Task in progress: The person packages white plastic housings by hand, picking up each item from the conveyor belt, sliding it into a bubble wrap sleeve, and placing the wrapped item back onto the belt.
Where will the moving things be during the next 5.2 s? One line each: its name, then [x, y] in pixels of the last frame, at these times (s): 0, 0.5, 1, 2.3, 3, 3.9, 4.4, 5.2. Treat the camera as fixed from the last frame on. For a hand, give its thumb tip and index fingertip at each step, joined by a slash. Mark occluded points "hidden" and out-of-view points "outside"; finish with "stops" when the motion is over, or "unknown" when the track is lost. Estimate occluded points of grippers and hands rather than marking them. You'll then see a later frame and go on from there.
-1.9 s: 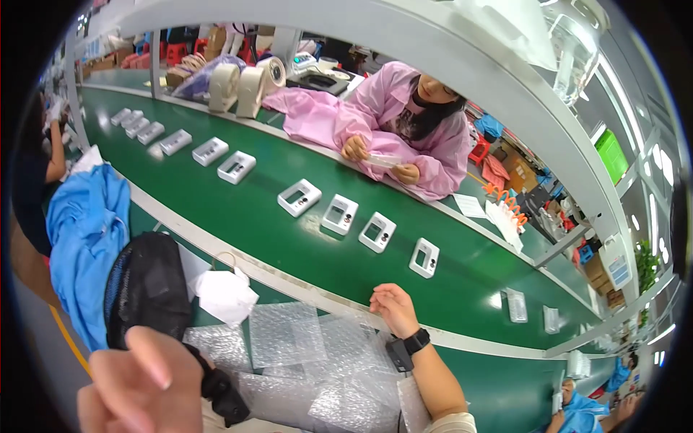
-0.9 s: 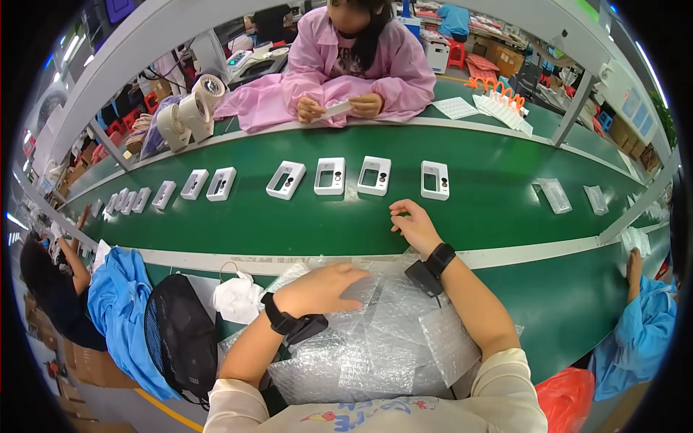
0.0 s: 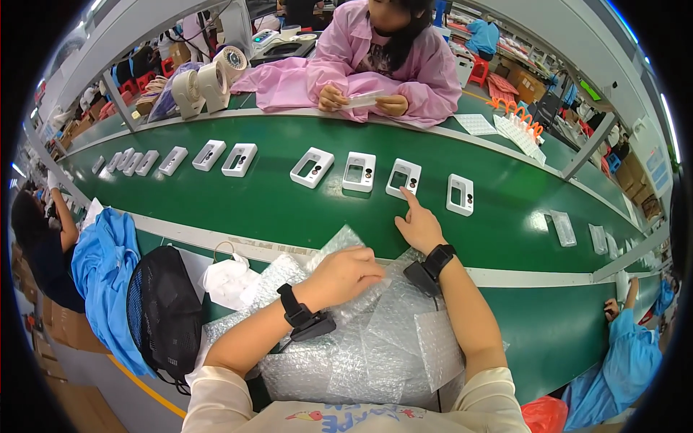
white plastic housing: [404, 179] [393, 187] [406, 202] [355, 206] [321, 218] [249, 234] [437, 190] [367, 185]
bubble wrap sleeve: [344, 258] [314, 221] [320, 222] [291, 229] [237, 234] [228, 227] [433, 188] [359, 184]
bubble wrap sleeve: hidden hidden hidden hidden hidden [187, 276] [187, 276] [184, 227]
left hand: [376, 279]/[380, 276] [354, 265]/[358, 259] [334, 251]/[337, 239] [340, 255]/[345, 236] [317, 232]/[312, 238] [331, 263]/[332, 252] [246, 259]/[254, 231] [246, 195]/[243, 189]
right hand: [400, 219]/[404, 192] [407, 211]/[413, 196] [424, 212]/[428, 198] [392, 209]/[388, 200] [370, 221]/[371, 203] [335, 246]/[337, 216] [455, 194]/[467, 192] [344, 210]/[346, 197]

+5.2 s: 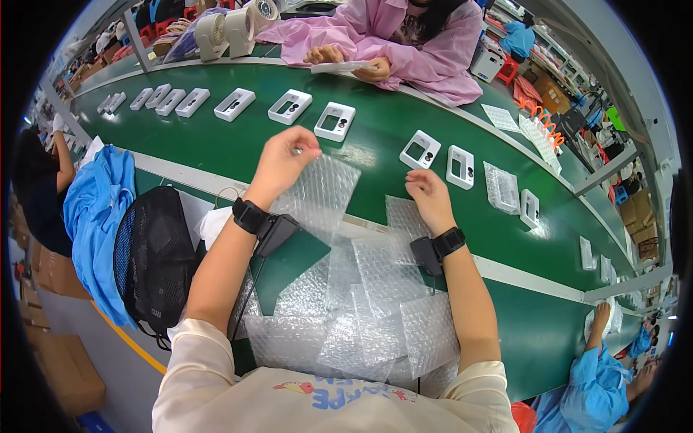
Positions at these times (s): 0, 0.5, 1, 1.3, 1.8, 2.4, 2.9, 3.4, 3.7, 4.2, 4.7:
white plastic housing: [420, 150] [420, 150] [415, 163] [407, 177] [379, 193] [364, 179] [323, 187] [323, 179] [298, 191] [303, 189] [450, 177]
bubble wrap sleeve: [319, 195] [311, 140] [353, 207] [335, 212] [296, 196] [309, 194] [274, 197] [277, 148] [287, 176] [299, 185] [450, 175]
left hand: [318, 154]/[316, 147] [280, 130]/[278, 123] [332, 221]/[347, 213] [334, 233]/[334, 223] [318, 207]/[313, 206] [329, 191]/[327, 195] [312, 166]/[312, 168] [335, 194]/[334, 189] [340, 205]/[338, 200] [345, 223]/[346, 217] [336, 239]/[343, 218]
right hand: [408, 185]/[410, 173] [410, 189]/[423, 162] [417, 188]/[422, 179] [420, 188]/[425, 191] [397, 205]/[404, 208] [384, 194]/[390, 197] [356, 221]/[358, 211] [353, 219]/[358, 210] [343, 227]/[348, 204] [341, 237]/[350, 194] [453, 182]/[466, 180]

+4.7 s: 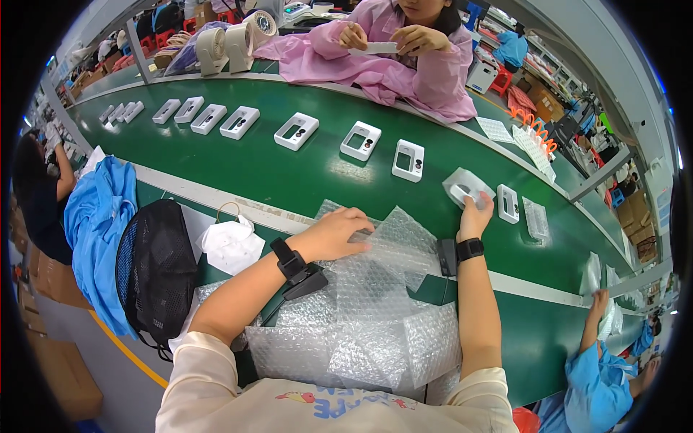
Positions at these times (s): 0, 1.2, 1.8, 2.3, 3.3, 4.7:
white plastic housing: [468, 192] [483, 213] stops
white plastic housing: [361, 141] [361, 141] [361, 141] [361, 141] [377, 167] [315, 206]
bubble wrap sleeve: [467, 189] [483, 213] stops
bubble wrap sleeve: [344, 229] [336, 235] [336, 205] [332, 187] [322, 173] [289, 187]
left hand: [367, 251]/[372, 232] [357, 239]/[359, 206] [327, 191]/[330, 180] [301, 170]/[304, 166] [325, 191]/[323, 187] [327, 199]/[323, 200]
right hand: [466, 194]/[478, 192] [408, 204]/[415, 186] [390, 217]/[388, 206] [390, 197]/[393, 182] [399, 185]/[404, 175] [356, 209]/[354, 190]

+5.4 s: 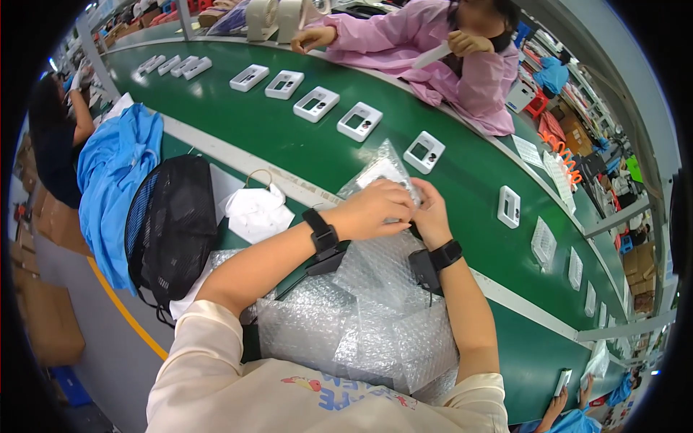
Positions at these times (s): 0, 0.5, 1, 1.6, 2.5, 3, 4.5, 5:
white plastic housing: [388, 184] [440, 174] [500, 201] [525, 209] stops
white plastic housing: [360, 121] [360, 121] [360, 121] [360, 121] [360, 121] [397, 136] [384, 174] [372, 170]
bubble wrap sleeve: [381, 179] [434, 171] [498, 199] [524, 208] stops
bubble wrap sleeve: hidden [383, 270] [383, 270] [383, 270] [381, 267] [389, 255] [345, 165] [350, 155]
left hand: [403, 225]/[401, 220] [402, 249]/[412, 230] [389, 269]/[399, 253] [379, 278]/[396, 257] [365, 277]/[383, 258] [369, 273]/[369, 264] [346, 151]/[342, 151] [369, 177]/[366, 173]
right hand: [403, 208]/[410, 177] [453, 184]/[461, 179] [509, 203]/[520, 207] [424, 189]/[423, 184] [386, 179]/[395, 147] [392, 178]/[399, 155] [387, 183]/[388, 162] [375, 178]/[385, 159]

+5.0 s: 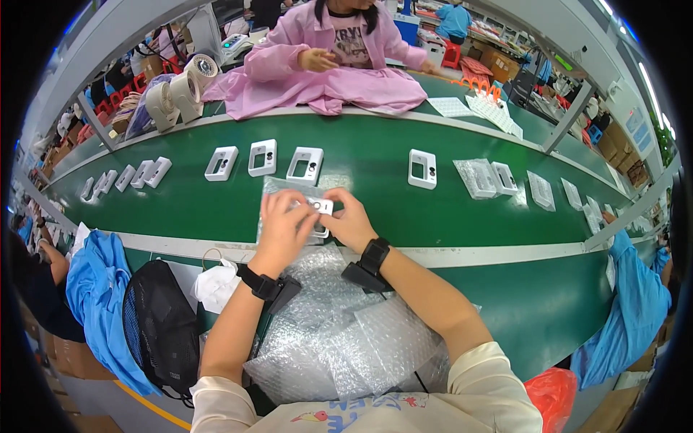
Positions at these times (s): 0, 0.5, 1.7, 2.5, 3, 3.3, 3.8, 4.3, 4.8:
white plastic housing: [309, 215] [305, 207] [382, 161] stops
white plastic housing: [304, 166] [304, 166] [304, 166] [300, 158] [304, 168] [313, 171] [288, 172] [276, 173] [251, 191]
bubble wrap sleeve: [288, 208] [296, 207] [378, 162] stops
bubble wrap sleeve: [322, 281] [322, 281] [302, 264] [298, 242] [275, 232] [269, 224] [243, 215] [234, 228] [224, 219]
left hand: [315, 220]/[310, 217] [326, 231]/[321, 226] [305, 232]/[306, 214] [279, 213]/[281, 206] [259, 213]/[257, 200] [279, 256]/[282, 245] [260, 231]/[257, 228] [259, 226]/[253, 221] [236, 229]/[228, 229]
right hand: [323, 216]/[324, 194] [319, 215]/[318, 196] [342, 180]/[340, 167] [323, 190]/[320, 167] [327, 177]/[334, 162] [339, 173]/[343, 156] [318, 168]/[316, 155] [308, 169]/[305, 154] [280, 182]/[276, 166]

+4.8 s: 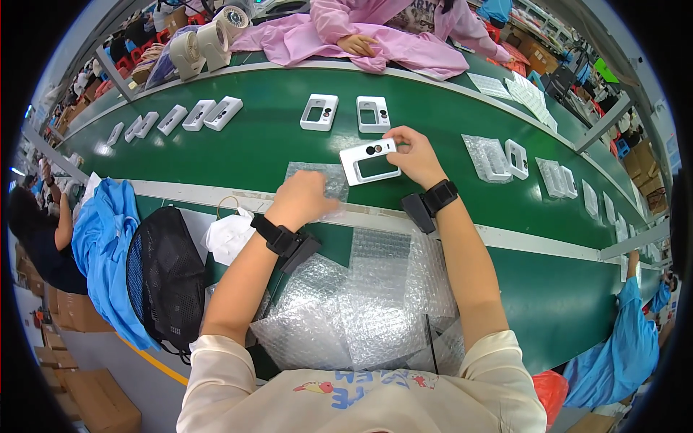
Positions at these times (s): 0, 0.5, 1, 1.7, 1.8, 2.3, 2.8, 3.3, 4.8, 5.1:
white plastic housing: [370, 161] [339, 163] [322, 159] [417, 109] [442, 119] [448, 135] stops
white plastic housing: [372, 114] [372, 114] [372, 114] [372, 114] [372, 114] [379, 115] [380, 135] [354, 136] [236, 165] [271, 122]
bubble wrap sleeve: [318, 186] [314, 161] [312, 151] [413, 107] [440, 118] [447, 135] stops
bubble wrap sleeve: [379, 265] [379, 265] [379, 265] [379, 265] [379, 265] [348, 248] [330, 202] [311, 217] [259, 158] [295, 119]
left hand: [331, 199]/[318, 197] [308, 158]/[304, 157] [322, 166]/[320, 160] [351, 234]/[356, 217] [352, 247]/[361, 224] [336, 266]/[349, 242] [309, 203]/[308, 192] [307, 198]/[302, 190] [258, 163]/[255, 159] [278, 194]/[279, 187]
right hand: [389, 155]/[385, 138] [361, 160]/[359, 140] [342, 158]/[349, 135] [430, 123]/[443, 112] [448, 134]/[460, 126] [378, 134]/[387, 117] [395, 137]/[397, 125] [382, 137]/[386, 122] [264, 168]/[272, 145] [291, 132]/[298, 115]

